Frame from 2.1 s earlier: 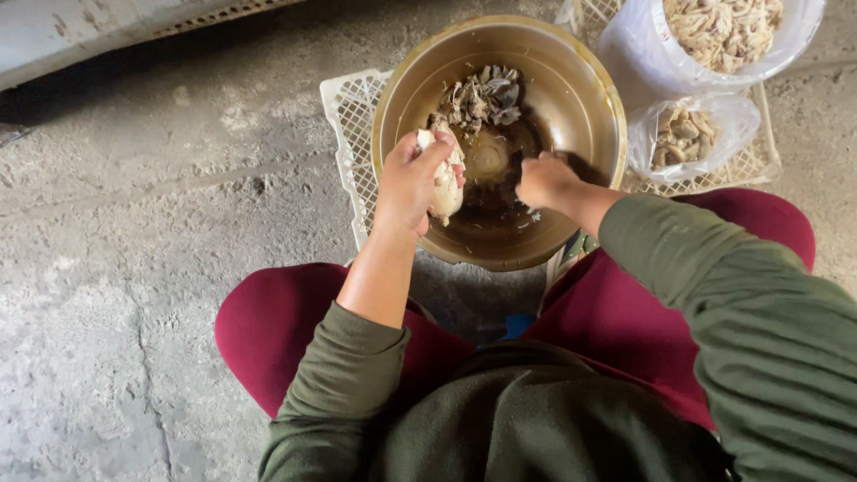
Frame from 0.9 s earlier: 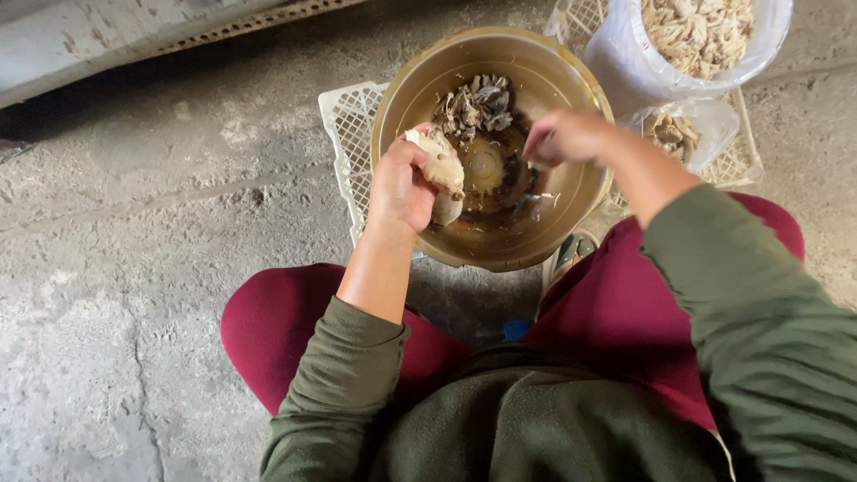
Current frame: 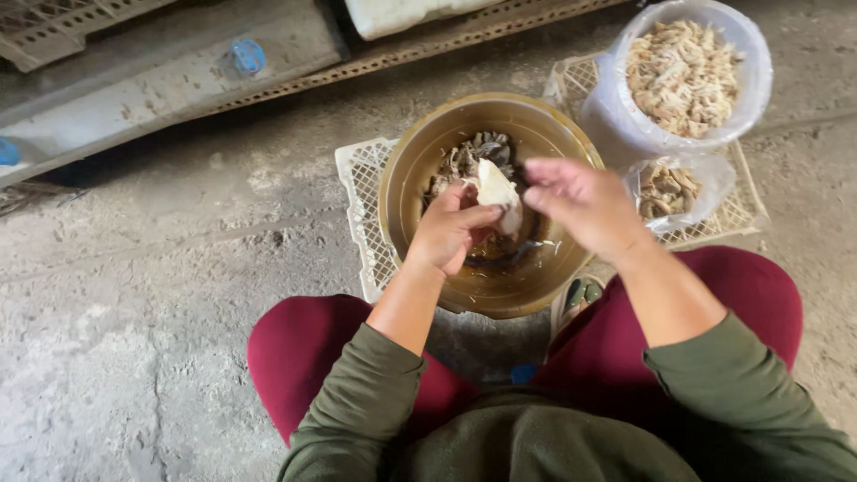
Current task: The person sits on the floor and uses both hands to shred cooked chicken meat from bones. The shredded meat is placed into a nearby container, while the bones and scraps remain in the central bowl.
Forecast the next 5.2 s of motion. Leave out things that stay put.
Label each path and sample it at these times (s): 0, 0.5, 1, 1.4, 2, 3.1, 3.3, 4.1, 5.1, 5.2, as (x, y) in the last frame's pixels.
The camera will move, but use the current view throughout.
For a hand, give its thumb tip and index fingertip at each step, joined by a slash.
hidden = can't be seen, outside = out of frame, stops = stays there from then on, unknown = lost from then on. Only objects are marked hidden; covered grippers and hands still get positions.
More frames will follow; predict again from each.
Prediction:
large piece of cooked chicken: (497, 194) (484, 193) (485, 209) (486, 202) (473, 196) (482, 199) (485, 198) stops
handful of chicken shreds: hidden hidden hidden hidden (524, 182) (519, 181) (518, 197) (507, 195) hidden hidden
left hand: (493, 206)/(487, 182) (499, 203)/(495, 188) (492, 207)/(491, 195) (498, 210)/(496, 194) (490, 200)/(488, 183) (497, 201)/(496, 187) (494, 200)/(492, 188) stops
right hand: (538, 190)/(535, 169) (510, 217)/(510, 190) (527, 208)/(526, 195) (514, 217)/(507, 198) (536, 187)/(531, 171) (529, 185)/(524, 174) (529, 191)/(525, 180) (522, 202)/(517, 186) (515, 212)/(513, 195) (514, 209)/(515, 194)

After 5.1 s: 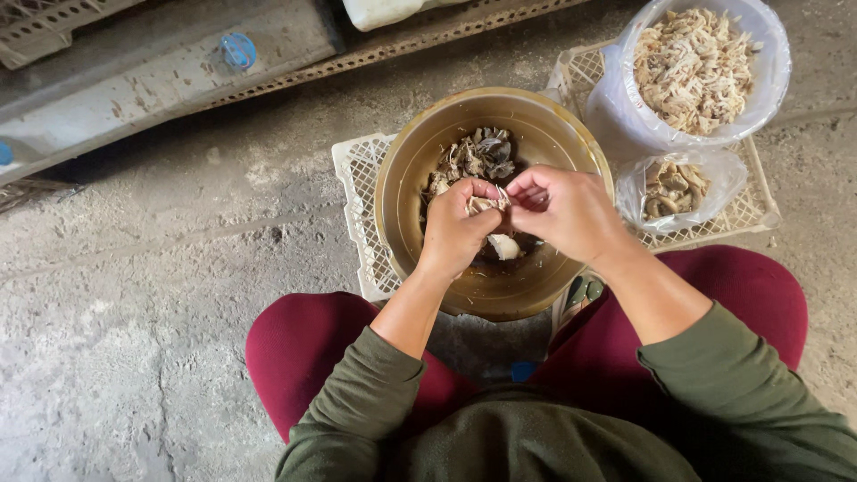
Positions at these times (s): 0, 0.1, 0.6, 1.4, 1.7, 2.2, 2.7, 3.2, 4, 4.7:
large piece of cooked chicken: (485, 205) (487, 204) (484, 202) (476, 206) (485, 206) (483, 203) (477, 207) (467, 207) (474, 207) (474, 208)
handful of chicken shreds: hidden hidden (508, 199) (524, 195) (517, 186) (504, 194) (507, 198) (527, 186) (514, 200) (515, 196)
left hand: (495, 212)/(496, 197) (495, 211)/(494, 194) (500, 208)/(494, 190) (499, 209)/(493, 189) (496, 200)/(503, 180) (500, 204)/(502, 196) (498, 206)/(502, 197) (496, 200)/(496, 186) (496, 205)/(498, 194) (496, 206)/(493, 193)
right hand: (515, 213)/(513, 196) (514, 210)/(515, 194) (517, 207)/(509, 197) (526, 181)/(522, 179) (518, 198)/(518, 184) (518, 197)/(514, 182) (514, 212)/(509, 189) (535, 189)/(526, 167) (524, 208)/(516, 192) (515, 205)/(508, 204)

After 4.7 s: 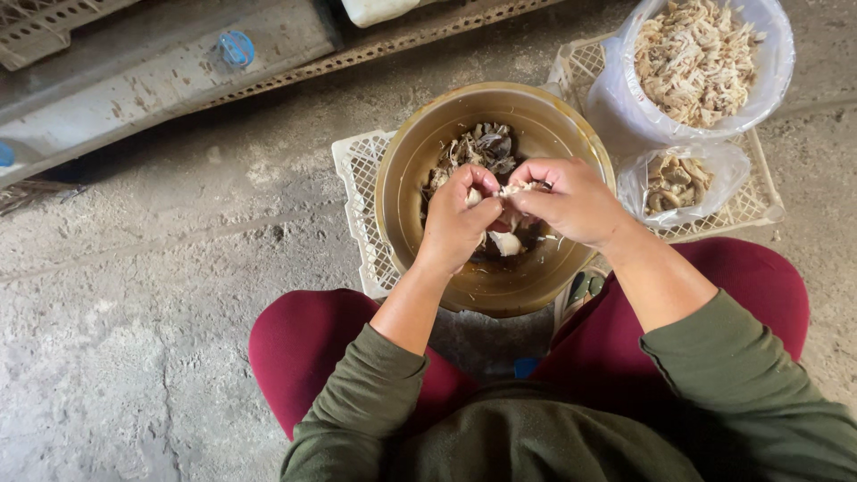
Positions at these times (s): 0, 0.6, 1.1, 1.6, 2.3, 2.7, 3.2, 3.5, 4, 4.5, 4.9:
large piece of cooked chicken: (475, 202) (457, 236) (456, 235) (456, 243) (478, 234) (461, 241) (462, 224) (459, 224) (480, 208) (484, 198) (490, 193)
handful of chicken shreds: (517, 190) (507, 176) (499, 207) (491, 200) (524, 193) (552, 171) (521, 177) (517, 205) (760, 40) hidden hidden
left hand: (498, 200)/(495, 187) (471, 188)/(469, 185) (460, 202)/(460, 193) (487, 209)/(488, 197) (505, 203)/(507, 204) (500, 194)/(498, 197) (463, 208)/(470, 178) (473, 200)/(466, 173) (477, 197)/(485, 175) (489, 204)/(492, 183) (494, 203)/(491, 189)
right hand: (517, 199)/(510, 198) (508, 165)/(507, 171) (501, 210)/(506, 201) (501, 201)/(501, 198) (517, 216)/(512, 191) (545, 165)/(538, 157) (521, 187)/(521, 174) (521, 212)/(524, 201) (756, 46)/(766, 24) (516, 208)/(513, 191) (511, 204)/(507, 195)

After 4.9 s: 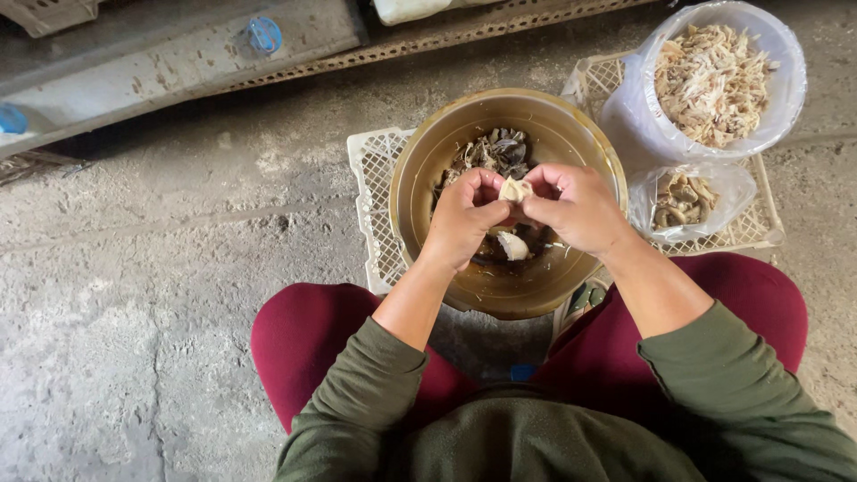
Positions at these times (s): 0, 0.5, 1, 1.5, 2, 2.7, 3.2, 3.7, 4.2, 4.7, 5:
large piece of cooked chicken: (506, 193) (516, 189) (512, 198) (470, 243) (480, 223) (479, 222) (466, 253) stops
handful of chicken shreds: hidden hidden hidden (556, 172) (534, 187) (518, 195) (527, 190) (522, 198) (560, 160) (520, 193) (520, 191)
right hand: (527, 204)/(522, 196) (545, 194)/(545, 183) (537, 212)/(532, 192) (559, 184)/(555, 178) (545, 192)/(542, 183) (532, 209)/(528, 190) (550, 185)/(543, 169) (543, 183)/(539, 176) (552, 170)/(553, 168) (534, 208)/(536, 191) (532, 201)/(532, 191)

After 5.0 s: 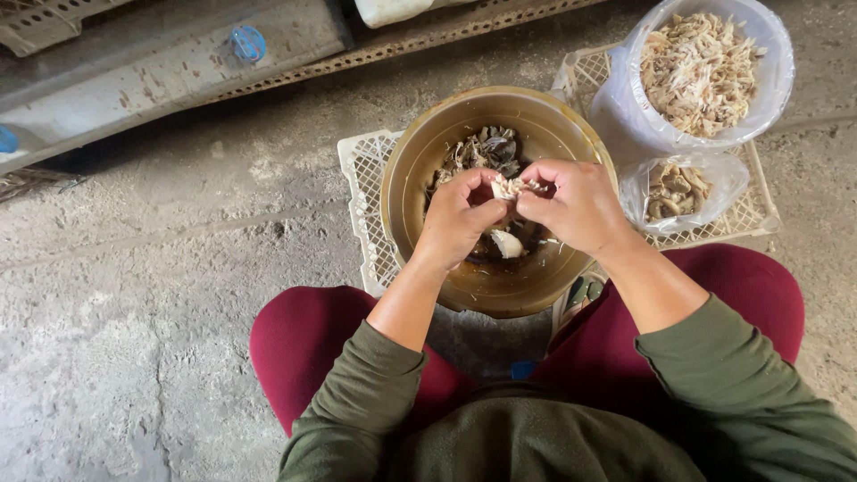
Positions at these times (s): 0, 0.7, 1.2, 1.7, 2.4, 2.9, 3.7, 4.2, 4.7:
large piece of cooked chicken: (461, 252) (461, 253) (461, 254) hidden hidden (461, 253) hidden hidden (452, 198)
handful of chicken shreds: (510, 189) (514, 191) (515, 181) (514, 181) (521, 187) (526, 184) (534, 181) (563, 161) (732, 93)
right hand: (522, 199)/(522, 188) (529, 203)/(526, 194) (530, 194)/(531, 180) (533, 188)/(531, 180) (526, 198)/(521, 194) (541, 184)/(533, 175) (525, 201)/(532, 179) (558, 153)/(547, 145) (711, 89)/(712, 85)

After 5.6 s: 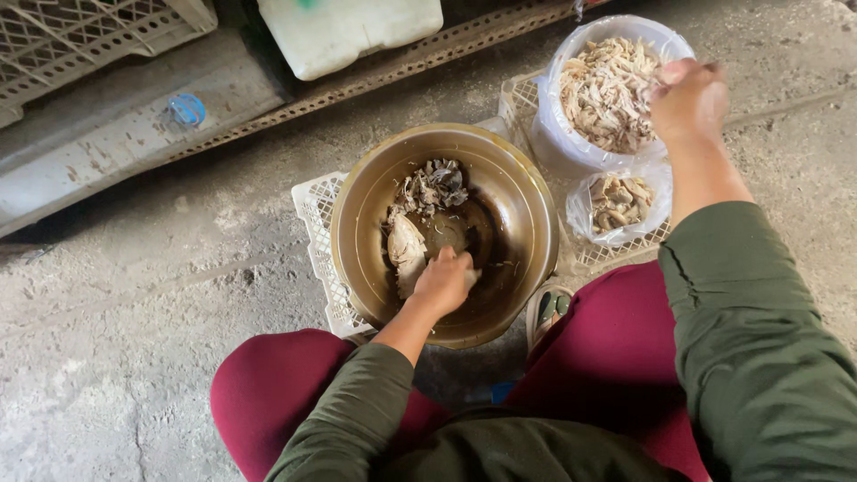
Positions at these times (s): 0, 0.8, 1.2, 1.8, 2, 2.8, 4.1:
small chunk of white chicken meat: (470, 274) (438, 222) (440, 231) (465, 215) (448, 229) (439, 227) (446, 223)
left hand: (465, 280)/(470, 265) (445, 242)/(436, 210) (438, 240)/(437, 221) (421, 231)/(419, 210) (448, 238)/(446, 221) (443, 233)/(445, 222) (443, 229)/(441, 220)
right hand: (661, 95)/(666, 75) (444, 231)/(445, 206) (447, 245)/(450, 218) (471, 220)/(461, 199) (463, 242)/(453, 210) (462, 236)/(459, 218) (472, 219)/(468, 208)

